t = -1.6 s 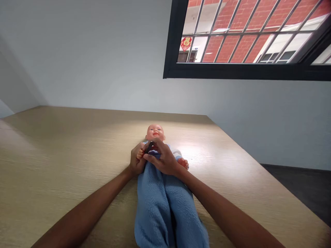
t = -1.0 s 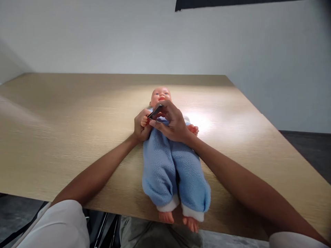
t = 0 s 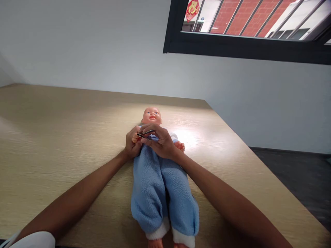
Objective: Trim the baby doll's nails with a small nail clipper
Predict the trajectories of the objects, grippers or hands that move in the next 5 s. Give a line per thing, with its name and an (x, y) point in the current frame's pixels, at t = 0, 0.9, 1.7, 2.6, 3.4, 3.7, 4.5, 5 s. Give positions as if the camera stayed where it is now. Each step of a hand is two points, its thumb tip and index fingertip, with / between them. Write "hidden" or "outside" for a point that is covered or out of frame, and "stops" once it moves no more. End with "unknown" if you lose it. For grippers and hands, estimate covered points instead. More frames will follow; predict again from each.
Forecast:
small metal nail clipper: (146, 134) (144, 140) (145, 136) (147, 135) (145, 140) (146, 138) (159, 121) (155, 126)
left hand: (142, 138)/(145, 138) (145, 140)/(142, 140) (141, 140)/(140, 132) (142, 140)/(142, 132) (142, 141)/(143, 134) (142, 141)/(142, 133) (142, 135)/(144, 136) (144, 139)/(146, 134)
right hand: (141, 140)/(142, 134) (142, 144)/(137, 139) (142, 143)/(142, 134) (140, 143)/(142, 134) (143, 142)/(139, 141) (141, 143)/(140, 136) (156, 118)/(157, 125) (151, 127)/(155, 126)

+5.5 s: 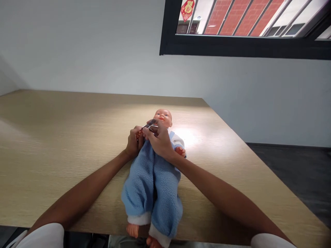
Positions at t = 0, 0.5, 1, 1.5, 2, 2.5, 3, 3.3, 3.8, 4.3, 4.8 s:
small metal nail clipper: (149, 126) (144, 130) (144, 132) (142, 138) (140, 142) (141, 139) (148, 129) (146, 125) (144, 134) (144, 135) (143, 138)
right hand: (143, 128)/(147, 124) (139, 136)/(141, 132) (141, 138)/(142, 131) (141, 141)/(138, 136) (140, 143)/(134, 140) (141, 143)/(138, 137) (142, 135)/(148, 132) (140, 134)/(145, 129) (142, 138)/(139, 133) (142, 139)/(140, 137) (143, 139)/(140, 142)

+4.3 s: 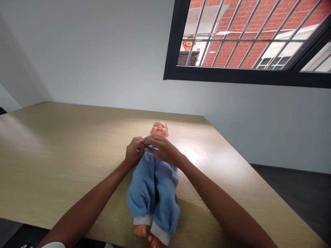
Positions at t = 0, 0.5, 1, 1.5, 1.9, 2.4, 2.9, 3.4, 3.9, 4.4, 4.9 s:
small metal nail clipper: (148, 145) (147, 148) (147, 149) (147, 150) (148, 150) (145, 150) (145, 152) (145, 154) (143, 154) (142, 153) (149, 142)
left hand: (142, 144)/(144, 142) (142, 145)/(143, 141) (143, 146)/(143, 142) (142, 144)/(141, 143) (143, 145)/(141, 145) (144, 145)/(141, 145) (144, 145)/(142, 146) (144, 147)/(139, 145) (144, 146)/(139, 146) (145, 146)/(140, 146) (144, 149)/(145, 150)
right hand: (146, 149)/(144, 147) (146, 149)/(143, 151) (146, 148)/(143, 148) (148, 147)/(142, 148) (147, 151)/(143, 149) (147, 149)/(143, 152) (144, 152)/(139, 155) (145, 151)/(141, 153) (145, 152)/(142, 154) (143, 152)/(141, 154) (147, 147)/(149, 143)

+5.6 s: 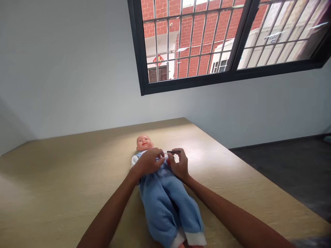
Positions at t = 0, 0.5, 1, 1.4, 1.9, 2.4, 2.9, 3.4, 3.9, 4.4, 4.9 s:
small metal nail clipper: (172, 152) (181, 149) (170, 155) (173, 153) (172, 154) (175, 154) (172, 157) (173, 157) stops
left hand: (164, 159)/(164, 161) (174, 163)/(175, 165) (168, 157)/(172, 157) (168, 157)/(173, 157) (168, 158)/(171, 159) (168, 157)/(173, 158) (169, 158)/(174, 158) (171, 158)/(174, 158) (169, 158)/(173, 158) (171, 160)/(172, 161) (170, 159)/(173, 160)
right hand: (169, 152)/(173, 151) (174, 150)/(178, 148) (169, 159)/(169, 155) (170, 157)/(171, 156) (170, 157)/(171, 158) stops

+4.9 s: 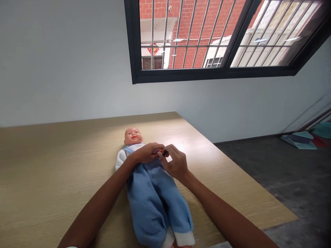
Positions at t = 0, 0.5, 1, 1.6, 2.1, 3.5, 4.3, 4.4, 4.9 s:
baby doll in blue overalls: (145, 172) (145, 172) (145, 172) (146, 172) (146, 172) (144, 173) (142, 161) (139, 153) (138, 152)
small metal nail clipper: (165, 153) (165, 153) (163, 154) (161, 155) (164, 154) (170, 149) (161, 154) (157, 156) (149, 178)
left hand: (159, 154)/(163, 156) (163, 152)/(165, 151) (165, 157)/(164, 153) (160, 157)/(164, 153) (161, 157)/(164, 153) (162, 161)/(162, 162) (148, 201)/(151, 185) (145, 191)/(148, 177) (152, 193)/(151, 182)
right hand: (160, 152)/(163, 154) (160, 153)/(163, 152) (160, 154)/(160, 152) (160, 155)/(157, 154) (160, 154)/(160, 152) (163, 149)/(166, 152) (155, 156)/(157, 151) (153, 158)/(156, 152) (145, 184)/(147, 173)

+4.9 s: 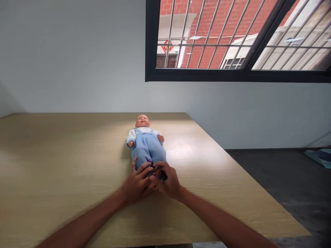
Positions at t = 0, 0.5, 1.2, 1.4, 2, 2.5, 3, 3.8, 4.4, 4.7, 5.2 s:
small metal nail clipper: (156, 171) (155, 170) (154, 174) (153, 174) (152, 178) (150, 188) (151, 186) (150, 188) (149, 193) stops
left hand: (157, 186)/(157, 176) (150, 177)/(153, 169) (146, 175)/(146, 173) (146, 176)/(147, 174) (146, 177)/(147, 175) (147, 179)/(148, 176) (147, 178)/(147, 176) (145, 178)/(142, 180) (146, 178)/(141, 181) (145, 179)/(142, 181) (146, 181)/(142, 181)
right hand: (152, 176)/(154, 167) (155, 176)/(156, 167) (151, 184)/(151, 173) (150, 184)/(149, 173) (148, 184)/(147, 177) (144, 188)/(145, 187) (144, 188)/(144, 183) (145, 192)/(144, 184) (144, 192)/(143, 187) stops

